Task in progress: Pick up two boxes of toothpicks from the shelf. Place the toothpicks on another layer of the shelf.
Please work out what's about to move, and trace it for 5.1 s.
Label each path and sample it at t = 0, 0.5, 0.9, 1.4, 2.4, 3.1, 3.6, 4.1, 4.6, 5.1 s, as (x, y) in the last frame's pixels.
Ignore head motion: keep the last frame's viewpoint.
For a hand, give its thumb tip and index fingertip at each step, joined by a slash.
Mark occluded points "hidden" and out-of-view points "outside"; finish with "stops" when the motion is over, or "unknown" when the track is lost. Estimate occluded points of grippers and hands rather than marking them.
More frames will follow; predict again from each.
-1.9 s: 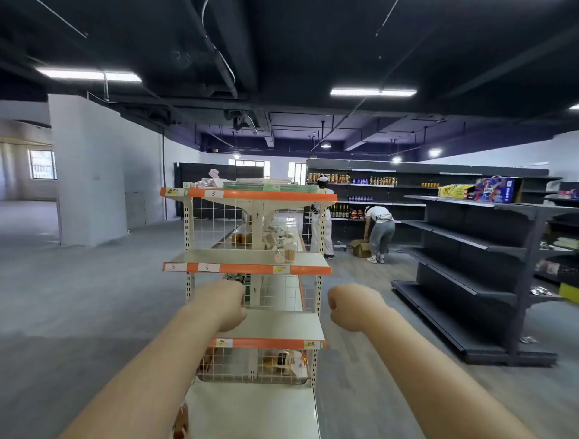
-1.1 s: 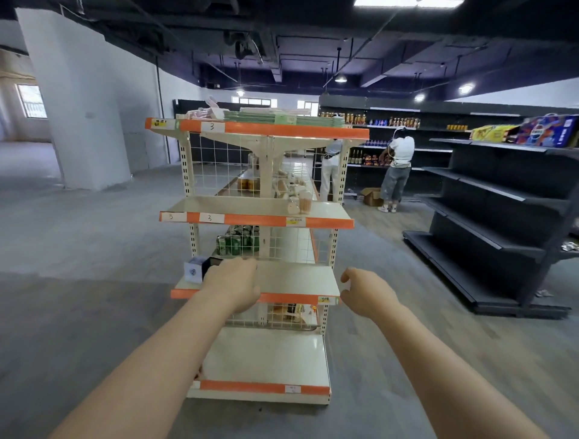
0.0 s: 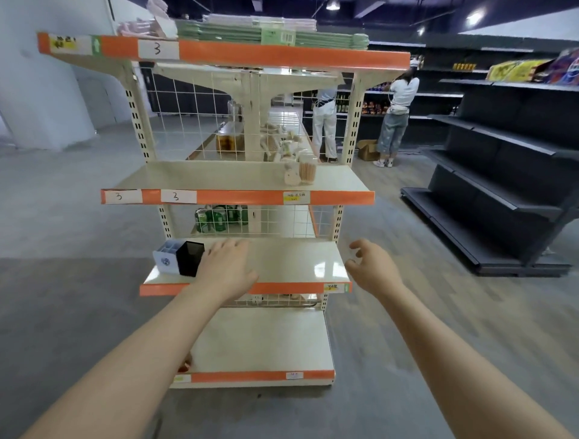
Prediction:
clear toothpick box with yellow label: (291, 174) (291, 174) (291, 174) (291, 174) (292, 170) (341, 168) (403, 174) (437, 185) (448, 175) (439, 164)
clear rounded toothpick tub: (308, 168) (308, 168) (308, 168) (308, 168) (318, 167) (370, 169) (433, 181) (471, 191) (477, 180) (467, 165)
left hand: (255, 265)/(249, 235) (274, 225)/(267, 204) (274, 200)/(262, 182) (279, 176)/(270, 160) (299, 178)/(290, 170) (347, 175)/(338, 163) (409, 184)/(398, 166) (444, 194)/(430, 177) (454, 183)/(441, 167) (444, 170)/(433, 157)
right hand: (350, 258)/(352, 241) (347, 225)/(348, 213) (330, 197)/(333, 189) (316, 168)/(323, 159) (319, 165)/(321, 154) (373, 167)/(378, 157) (435, 179)/(440, 168) (472, 189)/(477, 178) (478, 177)/(482, 168) (467, 162)/(470, 155)

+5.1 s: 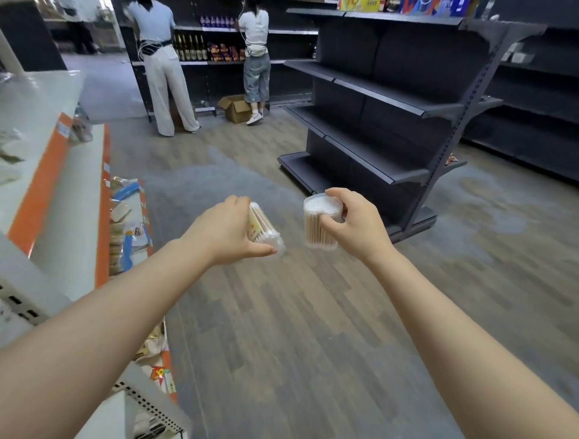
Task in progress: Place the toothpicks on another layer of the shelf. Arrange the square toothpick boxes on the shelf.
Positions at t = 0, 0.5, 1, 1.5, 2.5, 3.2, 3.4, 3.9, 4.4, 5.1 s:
clear toothpick box with yellow label: (263, 230) (236, 187) (199, 163) (131, 149) outside outside outside outside stops
clear rounded toothpick tub: (322, 222) (281, 172) (238, 151) (169, 130) (2, 109) outside outside outside outside outside
left hand: (277, 246)/(252, 204) (249, 196)/(224, 173) (214, 170)/(186, 154) (148, 155)/(118, 147) outside outside outside outside outside outside
right hand: (321, 214)/(325, 189) (281, 167)/(279, 149) (236, 148)/(231, 134) (167, 129)/(160, 116) outside outside outside outside outside outside

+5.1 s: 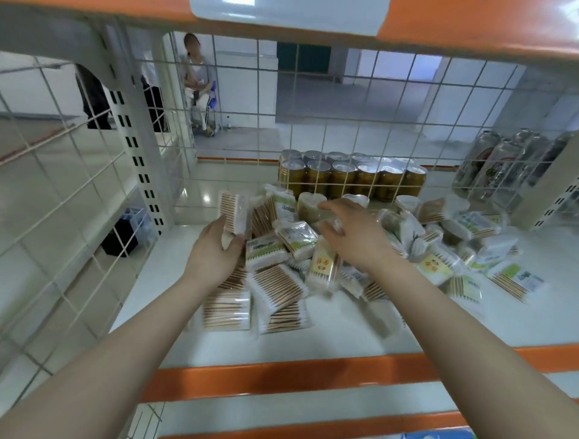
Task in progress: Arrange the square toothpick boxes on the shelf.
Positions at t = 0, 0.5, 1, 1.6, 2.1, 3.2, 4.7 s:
square toothpick pack with green label: hidden hidden hidden (252, 217) (252, 217) (252, 217) (227, 244)
square toothpick pack with green label: (233, 213) (233, 210) (237, 216) (261, 214) (278, 213) (265, 223) (265, 223)
left hand: (240, 230)/(224, 209) (239, 219)/(223, 200) (246, 219)/(232, 202) (271, 217)/(257, 206) (285, 220)/(271, 209) (249, 247)/(248, 239) (235, 261)/(216, 245)
right hand: (319, 218)/(316, 197) (310, 200)/(304, 188) (307, 206)/(304, 205) (332, 211)/(324, 200) (348, 209)/(340, 198) (338, 202)/(327, 192) (289, 221)/(280, 210)

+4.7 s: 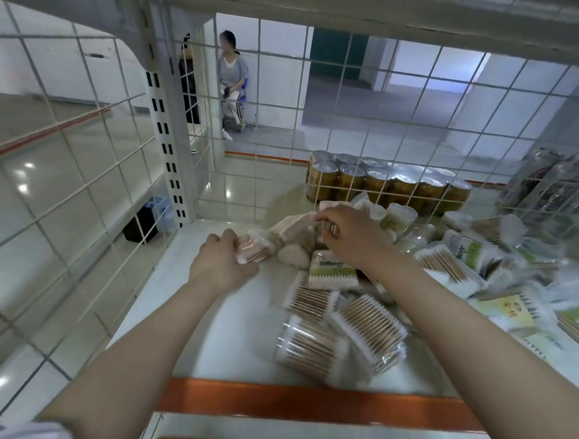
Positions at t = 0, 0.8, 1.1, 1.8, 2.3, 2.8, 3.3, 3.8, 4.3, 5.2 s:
square toothpick pack with green label: (256, 247) (256, 271) (271, 265) (273, 256) (279, 262) (271, 259) (250, 264) (206, 234) (222, 233) (231, 208)
left hand: (256, 263)/(238, 244) (237, 235)/(233, 266) (239, 239)/(251, 260) (264, 276)/(253, 272) (270, 285)/(259, 295) (256, 286)/(255, 282) (238, 264)/(234, 256) (210, 252)/(197, 240) (231, 251)/(225, 214) (235, 224)/(227, 190)
right hand: (320, 226)/(311, 214) (292, 280)/(288, 240) (291, 273)/(292, 252) (298, 230)/(288, 218) (298, 222)/(288, 210) (291, 223)/(281, 210) (273, 226)/(262, 214) (301, 227)/(292, 216) (298, 219)/(292, 211) (292, 223)/(285, 212)

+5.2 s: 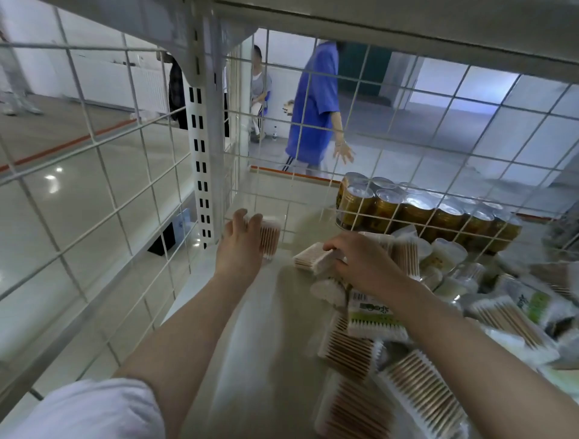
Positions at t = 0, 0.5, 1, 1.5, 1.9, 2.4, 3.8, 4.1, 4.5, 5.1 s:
square toothpick pack with green label: (315, 258) (314, 258) (308, 258) (306, 250) (311, 241) (308, 270) (300, 284) (299, 287) (240, 264) (251, 263)
left hand: (263, 250)/(257, 213) (256, 244)/(253, 210) (244, 260)/(243, 237) (262, 274)/(264, 256) (269, 275)/(265, 260) (288, 294)/(275, 256) (280, 311)/(291, 292) (281, 294)/(272, 289) (237, 282)/(222, 285) (258, 292)/(256, 246)
right hand: (328, 256)/(320, 242) (330, 253)/(320, 241) (315, 258)/(309, 243) (313, 251)/(312, 240) (315, 242)/(314, 228) (321, 248)/(313, 236) (325, 258)/(309, 246) (323, 257)/(310, 245) (358, 257)/(342, 245) (389, 246)/(374, 237)

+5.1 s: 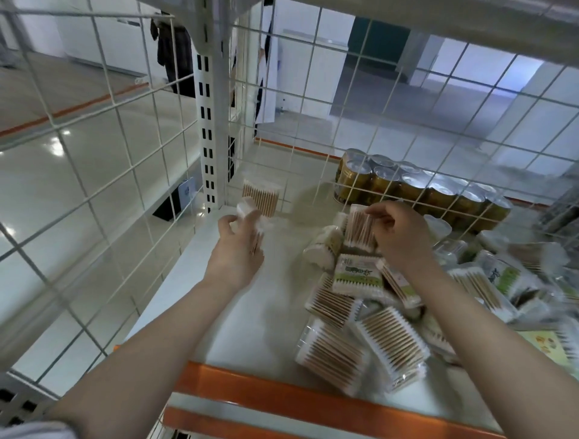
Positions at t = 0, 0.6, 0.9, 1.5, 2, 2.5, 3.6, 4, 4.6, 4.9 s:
square toothpick pack with green label: (251, 226) (254, 222) (260, 214) (261, 205) stops
square toothpick pack with green label: hidden hidden hidden hidden hidden (395, 229) (407, 231) (361, 253) (298, 251) (291, 251)
left hand: (256, 251)/(256, 211) (245, 234)/(253, 201) (252, 222)/(257, 189) (258, 217)/(263, 180) (278, 229)/(288, 197) (329, 252)/(333, 239) (355, 271)/(352, 231) (336, 287)/(335, 249) (275, 256)/(268, 239) (271, 260)/(273, 260)
right hand: (376, 216)/(364, 208) (369, 221)/(358, 214) (363, 223)/(352, 216) (355, 227)/(347, 220) (366, 231)/(356, 223) (402, 225)/(408, 205) (428, 213)/(439, 206) (384, 233)/(391, 223) (331, 260)/(327, 229) (309, 273)/(314, 225)

